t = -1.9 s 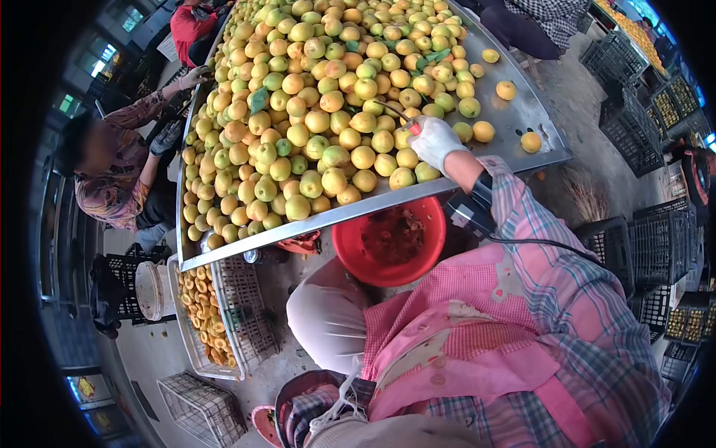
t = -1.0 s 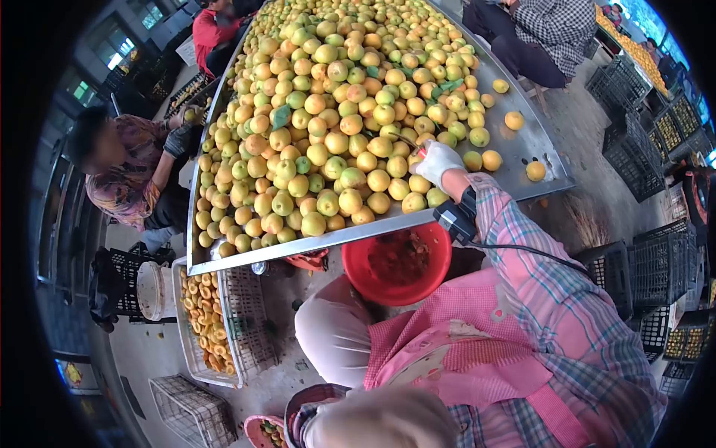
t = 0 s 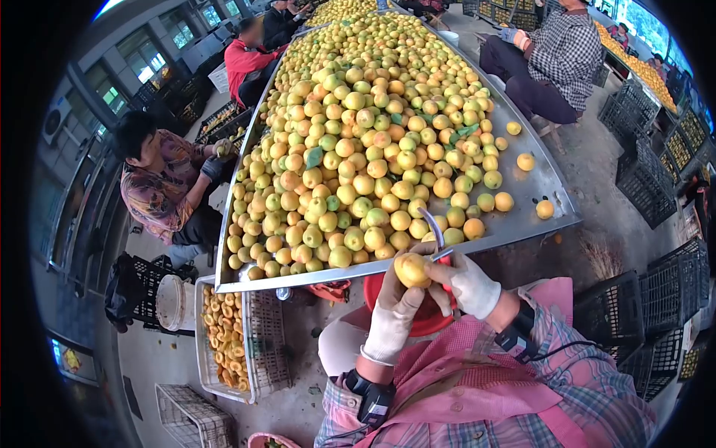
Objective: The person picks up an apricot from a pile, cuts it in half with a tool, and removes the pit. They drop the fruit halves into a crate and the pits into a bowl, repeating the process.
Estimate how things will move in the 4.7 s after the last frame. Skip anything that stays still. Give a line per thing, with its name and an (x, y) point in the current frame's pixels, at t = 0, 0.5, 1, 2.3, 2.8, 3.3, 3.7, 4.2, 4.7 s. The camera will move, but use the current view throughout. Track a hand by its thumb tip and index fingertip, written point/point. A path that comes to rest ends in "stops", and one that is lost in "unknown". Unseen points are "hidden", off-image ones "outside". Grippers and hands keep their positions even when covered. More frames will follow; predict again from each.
red-handled pitting knife: (444, 258) (437, 300) (431, 313) (449, 318) (456, 323) (465, 326) (467, 329) (459, 336) (460, 345)
yellow apricot: (412, 270) (382, 292) (404, 298) (424, 309) (431, 318) (435, 319) (435, 326) (422, 333) (422, 341)
left hand: (417, 292)/(416, 255) (346, 299)/(391, 275) (382, 307)/(414, 281) (447, 324)/(424, 285) (452, 329)/(424, 290) (468, 340)/(428, 292) (459, 342)/(423, 300) (450, 350)/(417, 315) (455, 351)/(419, 314)
right hand: (426, 267)/(412, 257) (428, 314)/(424, 279) (429, 323)/(431, 278) (440, 329)/(443, 278) (446, 333)/(443, 285) (448, 337)/(446, 287) (448, 342)/(442, 291) (445, 349)/(431, 302) (441, 357)/(433, 305)

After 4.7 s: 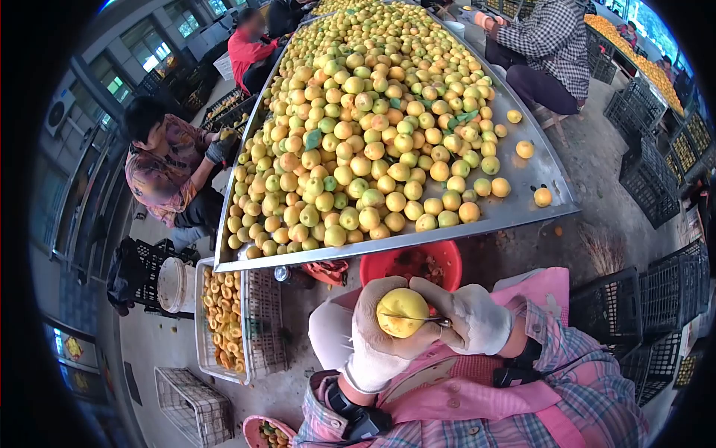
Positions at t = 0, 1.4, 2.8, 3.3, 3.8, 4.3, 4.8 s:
red-handled pitting knife: (443, 321) (430, 308) (445, 291) (497, 244) (541, 277) (527, 283) (479, 279)
yellow apricot: (402, 312) (395, 293) (414, 281) (397, 289) (424, 309) (424, 316) (432, 320)
left hand: (438, 327)/(402, 286) (422, 309)/(393, 273) (421, 296)/(423, 270) (388, 300)/(403, 266) (416, 329)/(431, 286) (410, 338)/(442, 291) (442, 317)/(436, 292)
right hand: (425, 334)/(416, 277) (415, 322)/(412, 273) (434, 303)/(429, 258) (468, 256)/(455, 260) (519, 269)/(488, 293) (491, 287)/(474, 293) (424, 276)/(414, 255)

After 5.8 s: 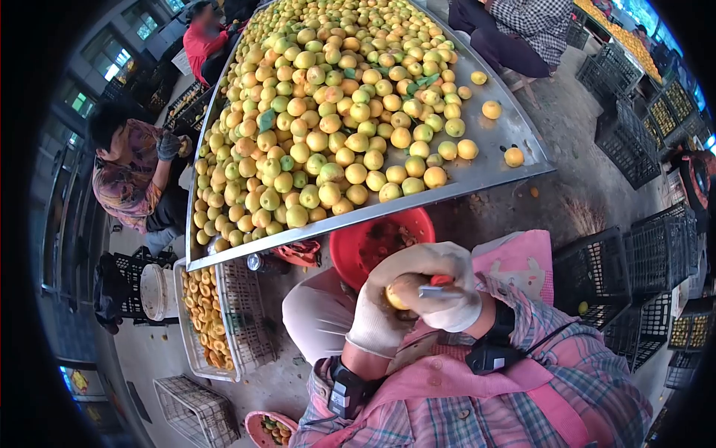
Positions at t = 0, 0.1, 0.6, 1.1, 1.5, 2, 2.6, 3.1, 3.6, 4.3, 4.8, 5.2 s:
red-handled pitting knife: (441, 288) (480, 248) (505, 237) (477, 249) (468, 253) (417, 323) (461, 246) (396, 300) (456, 218) (445, 231) (419, 242) (395, 292)
yellow apricot: (401, 293) (401, 288) (404, 294) (409, 296) (403, 296) (400, 298) (397, 301) (395, 293) (394, 285) (383, 289) (390, 297) (391, 297)
left hand: (411, 289)/(412, 269) (410, 284)/(412, 261) (375, 270)/(419, 262) (409, 293)/(404, 260) (417, 300)/(410, 267) (420, 319)/(418, 295) (360, 275)/(410, 270) (409, 309)/(403, 280) (351, 271)/(407, 264) (326, 275)/(392, 259) (416, 296)/(392, 271) (413, 300)/(405, 277)
right hand: (389, 287)/(384, 273) (441, 233)/(419, 229) (495, 213)/(453, 227) (426, 244)/(400, 246) (412, 245)/(393, 258) (377, 328)/(366, 321) (442, 240)/(409, 271) (358, 329)/(355, 319) (428, 208)/(418, 256) (415, 213)/(413, 259) (381, 240)/(380, 262) (351, 308)/(359, 304)

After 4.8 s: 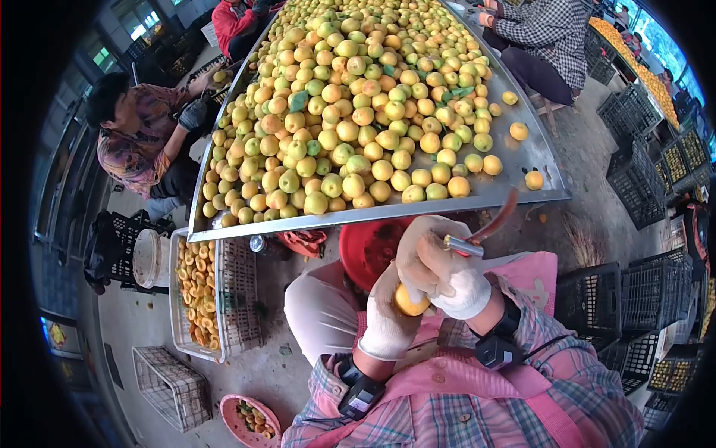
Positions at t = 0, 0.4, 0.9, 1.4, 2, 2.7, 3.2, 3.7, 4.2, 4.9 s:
red-handled pitting knife: (462, 246) (434, 293) (511, 231) (509, 249) (495, 279) (492, 288) (496, 233) (468, 254) (478, 295) (494, 244)
yellow apricot: (412, 298) (415, 298) (420, 298) (411, 312) (414, 315) (415, 301) (406, 312) (405, 312) (406, 308) (416, 301)
left hand: (437, 300)/(419, 272) (434, 304)/(431, 279) (419, 290)/(433, 275) (425, 339)/(434, 289) (435, 319)/(430, 287) (432, 313)/(424, 278) (387, 314)/(427, 284) (426, 313)/(418, 283) (419, 293)/(417, 270) (385, 281)/(433, 280)
right hand: (425, 239)/(419, 261) (387, 304)/(395, 301) (505, 212)/(476, 255) (504, 228)/(472, 277) (441, 296)/(444, 300) (440, 283)/(441, 291) (485, 209)/(464, 261) (422, 250)/(437, 288) (411, 318)/(418, 321) (482, 227)/(464, 268)

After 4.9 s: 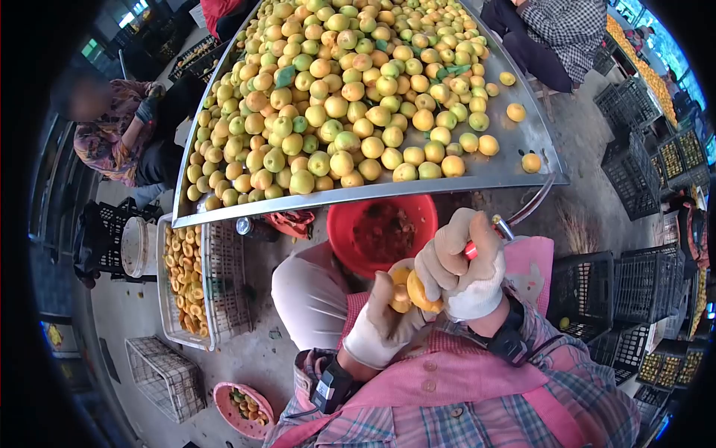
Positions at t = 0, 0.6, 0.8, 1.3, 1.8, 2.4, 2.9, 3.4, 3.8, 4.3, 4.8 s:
red-handled pitting knife: (497, 230) (481, 202) (473, 206) (471, 220) (416, 235) (365, 250) (377, 244) (503, 204) (524, 238) (526, 212) (533, 231)
yellow apricot: (409, 290) (403, 293) (406, 295) (418, 297) (378, 260) (257, 307) (191, 309) (378, 261) (424, 270) (421, 269) (424, 275)
apricot half: hidden (429, 268) (434, 297) (434, 302) (389, 254) (244, 283) hidden hidden hidden hidden hidden
left hand: (375, 267)/(427, 266) (403, 282)/(421, 261) (420, 290)/(427, 274) (435, 300)/(442, 286) (379, 258)/(386, 237) (232, 292)/(244, 279) (173, 310)/(182, 296) (338, 236)/(387, 236) (434, 265)/(420, 239) (415, 254)/(423, 245) (449, 287)/(441, 265)
right hand: (483, 211)/(464, 255) (472, 183)/(458, 214) (455, 193)/(447, 240) (445, 202)/(451, 245) (396, 243)/(389, 247) (351, 263)/(339, 259) (367, 251)/(359, 260) (477, 179)/(464, 234) (484, 233)/(477, 235) (502, 195)/(487, 239) (507, 215)/(498, 256)

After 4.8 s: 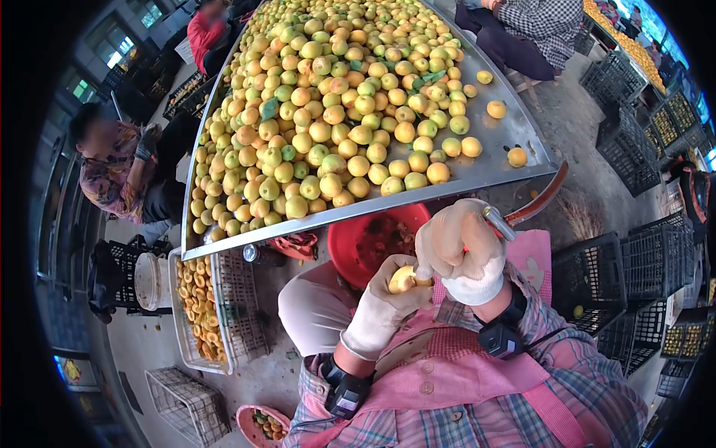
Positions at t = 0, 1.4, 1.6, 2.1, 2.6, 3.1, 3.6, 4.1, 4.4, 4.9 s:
red-handled pitting knife: (496, 225) (461, 221) (451, 221) (449, 240) (448, 278) (398, 261) (411, 241) (404, 243) (382, 251) (384, 253)
yellow apricot: (407, 280) (412, 279) (412, 283) (409, 295) (396, 311) (364, 264) (366, 270) (363, 278) (330, 290) (201, 322)
apricot pit: hidden hidden hidden hidden hidden hidden (390, 253) (382, 267) (364, 277) (370, 272)
left hand: (431, 289)/(424, 270) (420, 282)/(414, 265) (412, 280)/(414, 259) (423, 307)/(414, 274) (431, 315)/(429, 278) (352, 256)/(373, 248) (366, 261)/(373, 253) (383, 272)/(386, 267) (342, 283)/(347, 279) (188, 322)/(194, 312)
right hand: (464, 213)/(464, 254) (424, 207)/(440, 240) (406, 217)/(428, 243) (409, 256)/(408, 258) (402, 302)/(417, 305) (379, 272)/(379, 255) (391, 260)/(397, 246) (393, 263)/(382, 258) (373, 269)/(362, 268) (372, 267)/(368, 264)

